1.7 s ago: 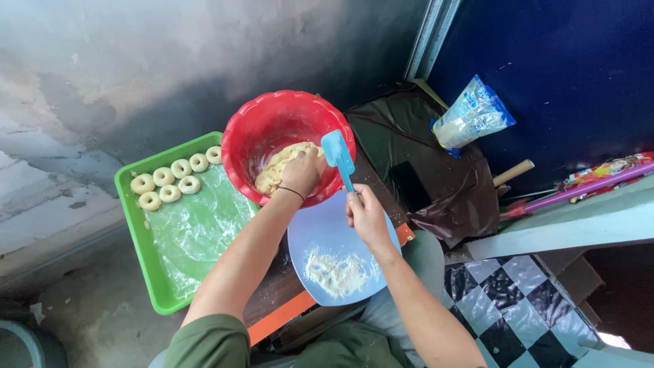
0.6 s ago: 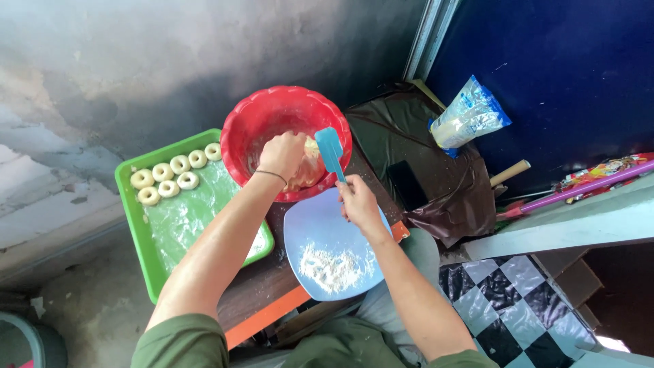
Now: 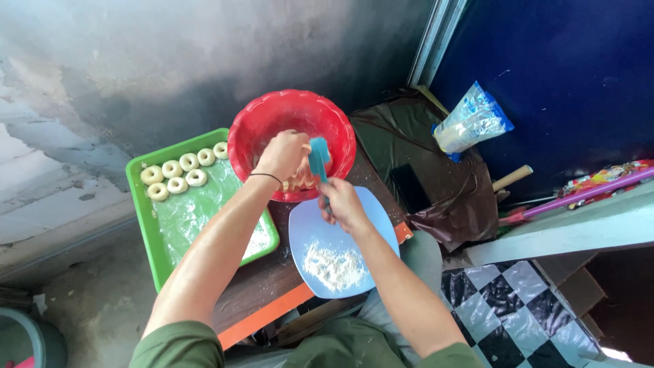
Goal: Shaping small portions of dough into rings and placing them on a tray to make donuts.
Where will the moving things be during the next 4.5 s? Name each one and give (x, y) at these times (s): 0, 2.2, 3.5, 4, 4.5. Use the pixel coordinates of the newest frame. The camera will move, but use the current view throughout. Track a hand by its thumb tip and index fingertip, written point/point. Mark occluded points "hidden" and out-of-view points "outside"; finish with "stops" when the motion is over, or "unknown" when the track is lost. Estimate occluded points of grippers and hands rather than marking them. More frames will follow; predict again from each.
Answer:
blue spatula: (320, 166) (288, 171) stops
small piece of dough: (306, 149) hidden hidden hidden (378, 186)
left hand: (307, 149)/(307, 147) (352, 167)/(369, 152) (316, 164)/(349, 139) (347, 173)/(371, 154) (368, 178)/(373, 165)
right hand: (322, 181)/(317, 186) (363, 204)/(363, 155) (325, 242)/(331, 167) (350, 215)/(364, 156) (407, 138)/(379, 128)

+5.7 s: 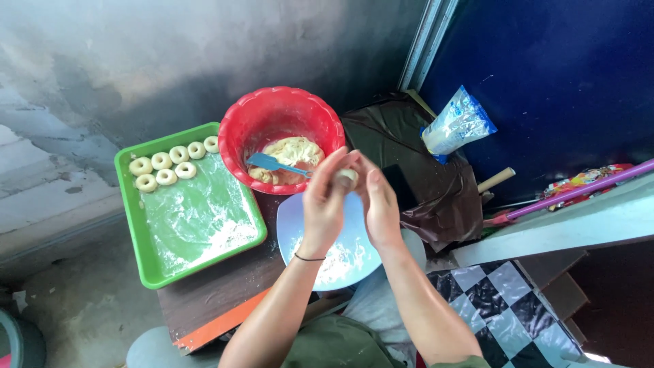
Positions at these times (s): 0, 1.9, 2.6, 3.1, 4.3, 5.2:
small piece of dough: (346, 179) hidden (359, 197) (358, 188) (349, 190) (351, 183)
left hand: (351, 180)/(350, 152) (339, 205)/(338, 168) (363, 205)/(365, 175) (357, 192)/(355, 184) (350, 198)/(347, 187) (350, 195)/(345, 173)
right hand: (376, 166)/(360, 149) (339, 193)/(356, 166) (365, 200)/(369, 187) (372, 188)/(368, 181) (365, 190)/(352, 175) (352, 188)/(355, 171)

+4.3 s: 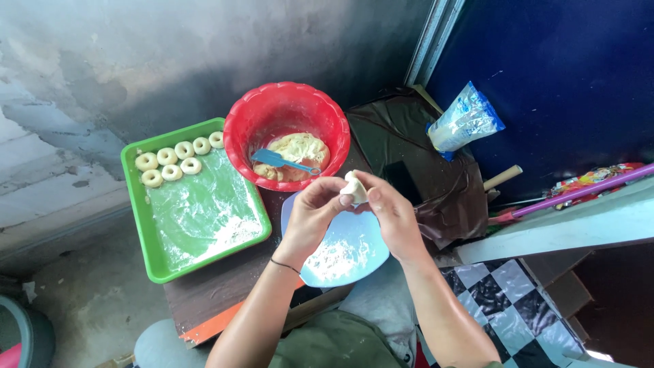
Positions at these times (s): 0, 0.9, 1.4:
left hand: (355, 198)/(352, 187) (354, 195)/(350, 173) (351, 196)/(350, 178)
right hand: (370, 191)/(357, 175) (356, 188)/(359, 171) (364, 187)/(361, 174)

